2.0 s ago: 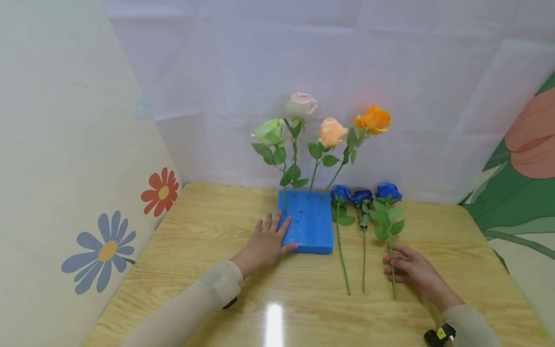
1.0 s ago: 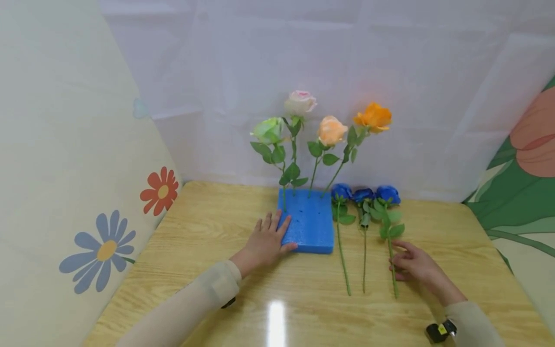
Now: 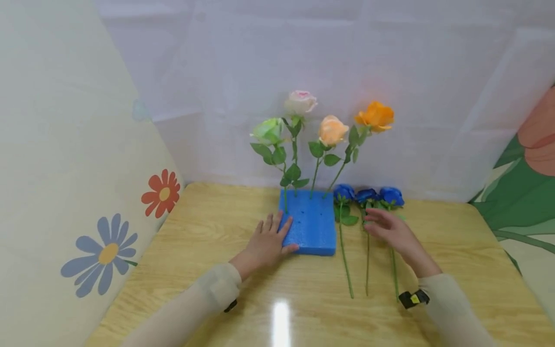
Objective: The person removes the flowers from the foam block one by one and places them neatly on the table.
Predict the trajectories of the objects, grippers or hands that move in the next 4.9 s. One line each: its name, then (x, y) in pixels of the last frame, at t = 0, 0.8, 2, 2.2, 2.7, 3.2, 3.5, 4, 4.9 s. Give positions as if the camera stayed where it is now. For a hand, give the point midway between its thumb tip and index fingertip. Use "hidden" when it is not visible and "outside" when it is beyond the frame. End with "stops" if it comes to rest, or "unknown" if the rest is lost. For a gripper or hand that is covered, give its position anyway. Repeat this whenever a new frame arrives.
pale green rose: (279, 158) (279, 158) (279, 158) (279, 158) (279, 158) (279, 159) (278, 161) (281, 159) (309, 160)
right hand: (347, 216) (327, 204) (286, 197) (280, 196) (272, 195) (267, 194) (265, 193) (270, 189) (295, 195)

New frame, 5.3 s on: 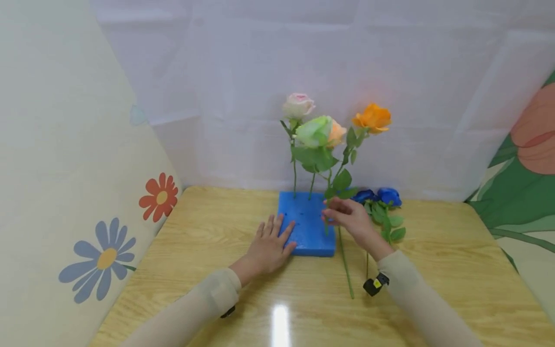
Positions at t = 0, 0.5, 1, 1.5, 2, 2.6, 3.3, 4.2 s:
pale green rose: (325, 170) (339, 174) (378, 178) (410, 181) (423, 183) (428, 203) (430, 212) (427, 219)
right hand: (306, 209) (320, 217) (345, 224) (371, 229) (389, 229) (401, 236) (407, 239) (405, 245)

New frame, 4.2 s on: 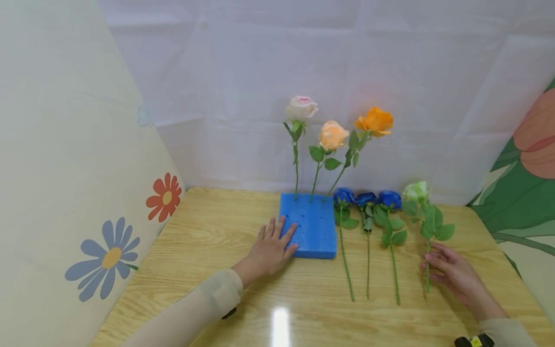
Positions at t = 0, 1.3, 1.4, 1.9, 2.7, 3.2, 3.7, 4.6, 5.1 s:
pale green rose: (428, 222) (422, 228) (422, 228) (421, 230) (429, 234) stops
right hand: (406, 247) (400, 252) (401, 252) (402, 253) (403, 255) (395, 243) (380, 230) (362, 215) (353, 208)

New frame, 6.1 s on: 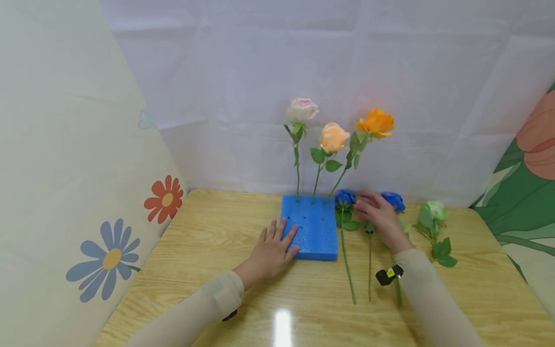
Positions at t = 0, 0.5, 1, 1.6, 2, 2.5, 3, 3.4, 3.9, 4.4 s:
orange rose: (355, 152) (355, 152) (355, 152) (355, 152) (355, 152) (354, 153) (353, 152) (355, 152) (363, 144) (365, 144)
right hand: (340, 195) (335, 188) (333, 182) (324, 180) (321, 179) (317, 182) (316, 182) (317, 180) (323, 176) (328, 177)

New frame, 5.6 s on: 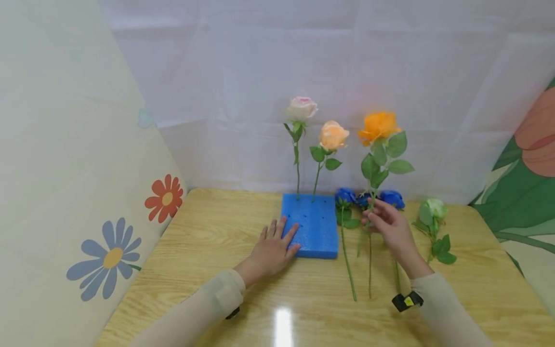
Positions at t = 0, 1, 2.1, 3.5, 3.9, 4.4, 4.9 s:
orange rose: (377, 173) (408, 201) (421, 219) (414, 229) (409, 231) (412, 229) (412, 229)
right hand: (349, 205) (380, 233) (396, 246) (397, 250) (395, 250) (396, 249) (387, 234)

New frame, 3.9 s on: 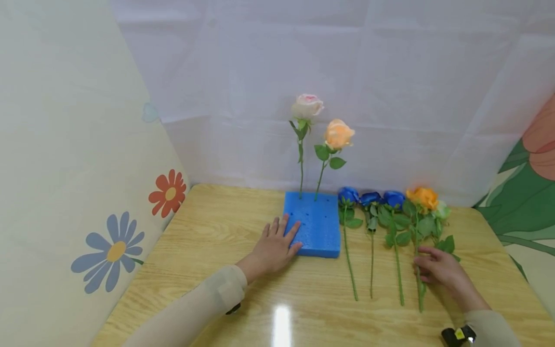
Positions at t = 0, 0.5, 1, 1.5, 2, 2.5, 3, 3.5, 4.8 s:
right hand: (397, 250) (399, 250) (390, 234) (372, 214) (358, 199) (341, 191) (328, 186) (322, 183) (303, 178)

